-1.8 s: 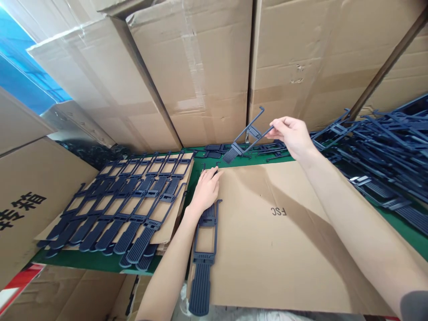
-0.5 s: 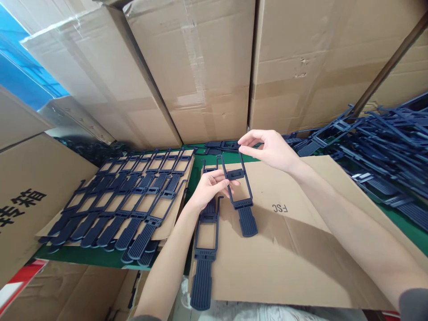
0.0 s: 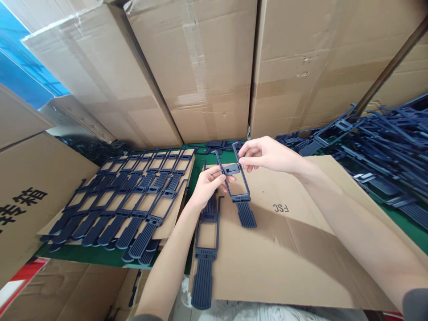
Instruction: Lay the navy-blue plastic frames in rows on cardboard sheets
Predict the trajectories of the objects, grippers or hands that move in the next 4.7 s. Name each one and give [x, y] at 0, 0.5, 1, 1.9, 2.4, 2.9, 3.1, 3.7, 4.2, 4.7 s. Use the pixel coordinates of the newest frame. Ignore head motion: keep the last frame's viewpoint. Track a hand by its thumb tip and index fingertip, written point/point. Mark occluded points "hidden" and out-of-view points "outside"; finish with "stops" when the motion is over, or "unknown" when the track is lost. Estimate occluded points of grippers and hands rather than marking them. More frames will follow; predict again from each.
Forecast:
navy-blue plastic frame: hidden hidden hidden [239, 147] [239, 147] [239, 147] [240, 151] [243, 137] [237, 147] [232, 148]
left hand: [229, 176]/[232, 169] [228, 174]/[231, 167] [220, 178]/[222, 167] [222, 179]/[222, 168] [222, 178]/[221, 167] [222, 179]/[222, 168] [222, 179]/[221, 168] [221, 178]/[221, 167] [208, 164]/[198, 148] [214, 163]/[222, 165]
right hand: [238, 163]/[240, 162] [233, 171]/[236, 169] [238, 175]/[238, 174] [248, 155]/[246, 156] [248, 158]/[249, 159] [248, 160]/[248, 163] [248, 159]/[249, 163] [268, 134]/[269, 136] [265, 119]/[263, 123] [258, 126]/[259, 123]

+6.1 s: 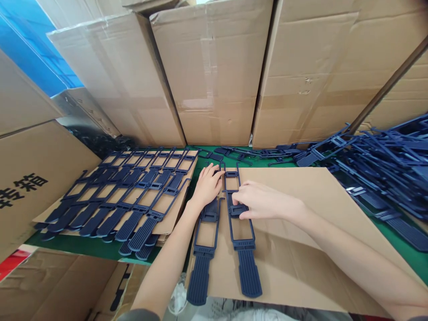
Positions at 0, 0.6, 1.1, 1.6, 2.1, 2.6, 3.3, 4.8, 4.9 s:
navy-blue plastic frame: [242, 234] [241, 247] [238, 245] [235, 245] [234, 243] [233, 244] [232, 243] [229, 238] [229, 238]
left hand: [219, 180]/[225, 173] [220, 180]/[224, 174] [221, 181]/[225, 175] [222, 181]/[226, 176] [222, 181]/[227, 176] [222, 182]/[227, 171] [221, 182]/[226, 168] [179, 244]/[185, 221] [181, 246]/[187, 224]
right hand: [242, 215]/[240, 209] [241, 228]/[241, 220] [238, 228]/[241, 219] [234, 230]/[240, 217] [233, 229]/[238, 216] [233, 228]/[234, 212] [231, 228]/[233, 212] [420, 254]/[399, 249] [414, 252]/[396, 246]

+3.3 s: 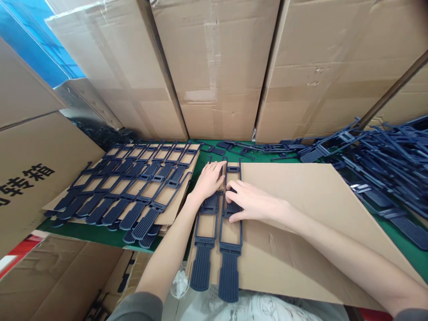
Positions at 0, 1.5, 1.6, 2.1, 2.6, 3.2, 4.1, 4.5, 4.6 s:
navy-blue plastic frame: [231, 235] [228, 231] [228, 231] [221, 216] stops
cardboard sheet marked FSC: [287, 224] [287, 224] [287, 221] [282, 212] [276, 207] stops
navy-blue plastic frame: [206, 229] [206, 229] [206, 229] [203, 212] stops
navy-blue plastic frame: [211, 196] [211, 196] [211, 196] [212, 170] [210, 167] stops
left hand: [222, 176]/[227, 163] [179, 234]/[185, 213] [181, 236]/[188, 216] [185, 215]/[188, 202] [199, 220]/[193, 198] [224, 185]/[228, 166] [213, 224]/[218, 201] [241, 172]/[236, 157] [241, 172]/[236, 157]
right hand: [231, 221]/[233, 205] [420, 252]/[399, 246] [414, 250]/[396, 244] [382, 241]/[375, 235] [394, 233]/[384, 227] [268, 178]/[261, 174] [242, 218]/[234, 210] [253, 151]/[251, 152] [253, 148]/[252, 148]

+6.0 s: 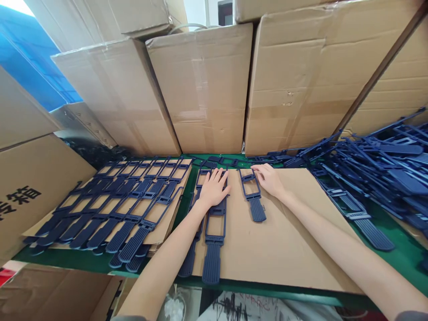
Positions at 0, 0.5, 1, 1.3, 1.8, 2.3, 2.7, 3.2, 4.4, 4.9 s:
navy-blue plastic frame: [251, 190] [249, 186] [246, 185] [238, 185] [238, 184] stops
navy-blue plastic frame: hidden hidden hidden hidden hidden [273, 159] [273, 159] [273, 161] [251, 203] [244, 213]
right hand: [259, 172]/[252, 171] [250, 178]/[249, 182] [241, 184]/[238, 177] [235, 192]/[232, 183] [237, 192]/[233, 187] [263, 166]/[261, 163] [262, 170]/[263, 169] [263, 169]/[264, 168] [252, 196]/[252, 195] [253, 196]/[246, 194]

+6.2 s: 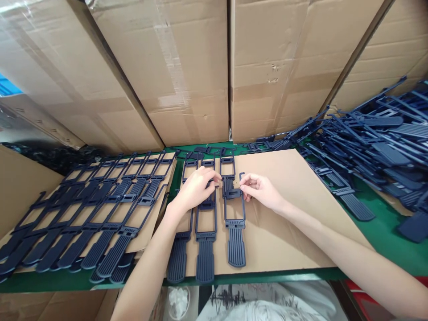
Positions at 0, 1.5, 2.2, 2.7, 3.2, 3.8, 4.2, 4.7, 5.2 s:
navy-blue plastic frame: [234, 212] [231, 222] stops
navy-blue plastic frame: hidden hidden hidden hidden hidden [261, 141] [262, 142] [263, 124] [259, 173]
left hand: [213, 182]/[221, 183] [215, 184]/[216, 186] [222, 191]/[219, 172] [222, 191]/[219, 173] stops
right hand: [239, 187]/[242, 186] [234, 206]/[230, 202] [233, 205]/[227, 195] [235, 203]/[230, 198] [235, 202]/[230, 196] [256, 158]/[251, 158] [263, 148]/[261, 148] [265, 119]/[263, 119] [261, 167]/[264, 170]

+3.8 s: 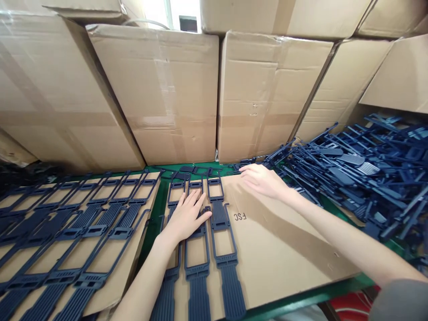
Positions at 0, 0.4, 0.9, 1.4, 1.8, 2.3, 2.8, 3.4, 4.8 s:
navy-blue plastic frame: [249, 164] [248, 165] [248, 149] [248, 194] [245, 195] [242, 191] [240, 195] [236, 195] [236, 195]
right hand: [245, 180]/[240, 179] [249, 170]/[247, 170] [250, 145]/[249, 145] [250, 189]/[252, 191] [253, 209]/[245, 199] [243, 208]/[240, 191] [244, 219]/[237, 199] [242, 175]/[240, 175] [247, 150]/[245, 149]

